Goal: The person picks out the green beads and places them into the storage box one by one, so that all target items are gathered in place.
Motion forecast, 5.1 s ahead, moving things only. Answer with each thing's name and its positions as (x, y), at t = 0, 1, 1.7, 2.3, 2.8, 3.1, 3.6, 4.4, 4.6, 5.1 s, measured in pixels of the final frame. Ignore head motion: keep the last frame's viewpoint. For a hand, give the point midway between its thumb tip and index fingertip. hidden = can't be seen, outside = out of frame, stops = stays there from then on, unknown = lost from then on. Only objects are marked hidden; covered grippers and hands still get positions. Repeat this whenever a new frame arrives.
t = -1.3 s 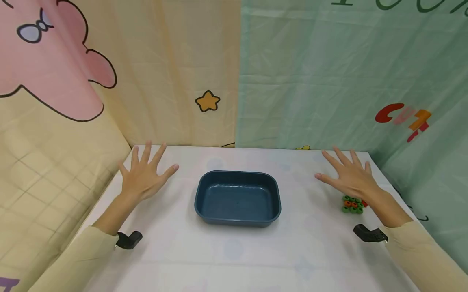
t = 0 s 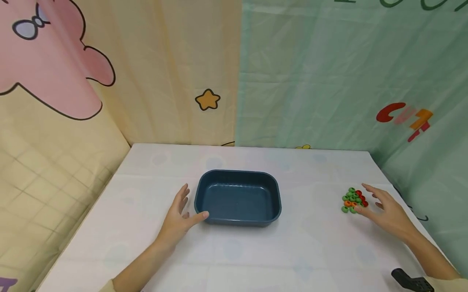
green bead: (359, 211) (359, 211) (358, 206) (335, 195) (312, 185) (300, 180) (278, 171) (243, 171) (235, 171) (221, 172)
left hand: (193, 198) (200, 207) stops
right hand: (358, 197) (359, 213) (357, 209) (335, 197) (311, 187) (300, 182) (278, 175) (244, 174) (236, 174) (221, 175)

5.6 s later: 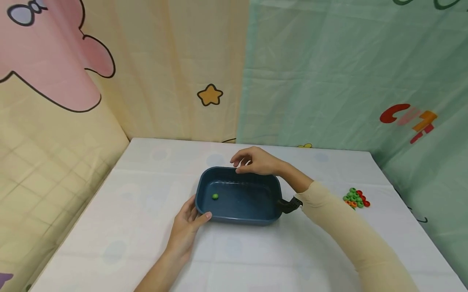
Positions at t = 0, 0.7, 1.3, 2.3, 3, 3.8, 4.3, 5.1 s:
green bead: (352, 211) (352, 211) (352, 211) (352, 211) (352, 211) (352, 211) (352, 206) (324, 187)
right hand: (231, 168) (258, 173) (282, 177) (321, 189) (350, 203) (351, 213) (351, 209) (322, 189)

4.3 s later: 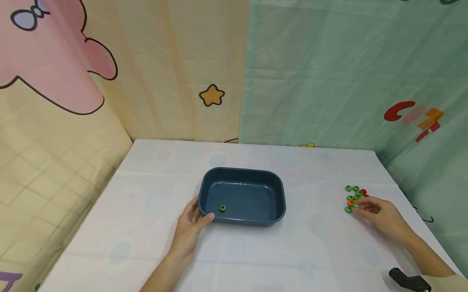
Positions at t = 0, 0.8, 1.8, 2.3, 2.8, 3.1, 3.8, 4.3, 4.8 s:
green bead: (355, 206) (327, 186) (289, 174) (271, 171) (251, 172) (239, 172) (229, 182) stops
right hand: (355, 209) (326, 189) (287, 177) (268, 174) (248, 175) (236, 175) (238, 174) (254, 172) (269, 174)

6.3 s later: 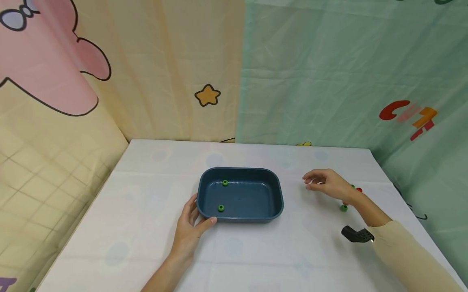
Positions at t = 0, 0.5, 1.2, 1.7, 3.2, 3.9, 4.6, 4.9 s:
green bead: (344, 208) (344, 208) (344, 208) (344, 208) (330, 189) (305, 179) (284, 172) (272, 172)
right hand: (304, 184) (327, 193) (345, 205) (348, 211) (328, 192) (304, 181) (282, 175) (270, 175)

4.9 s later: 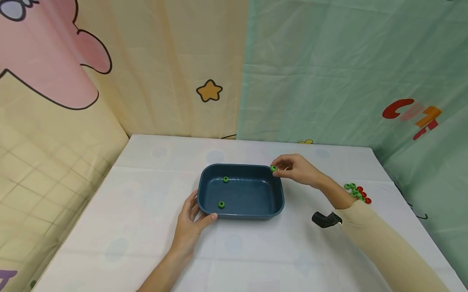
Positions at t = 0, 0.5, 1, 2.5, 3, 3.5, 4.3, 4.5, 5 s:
green bead: (273, 169) (258, 168) (243, 167) (234, 212) stops
right hand: (271, 172) (256, 171) (240, 170) (239, 170) (263, 172) (286, 174) (326, 175) (336, 177) (358, 188)

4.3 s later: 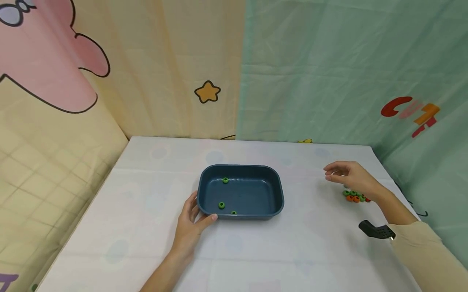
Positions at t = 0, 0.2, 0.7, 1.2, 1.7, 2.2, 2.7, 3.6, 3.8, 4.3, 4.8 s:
green bead: (362, 199) (362, 199) (362, 199) (362, 199) (362, 197) (366, 193) (361, 186) (332, 173) (327, 170) (311, 170) (290, 169)
right hand: (325, 175) (336, 176) (357, 186) (365, 198) (361, 198) (366, 195) (362, 188) (330, 174) (325, 172) (309, 171) (289, 172)

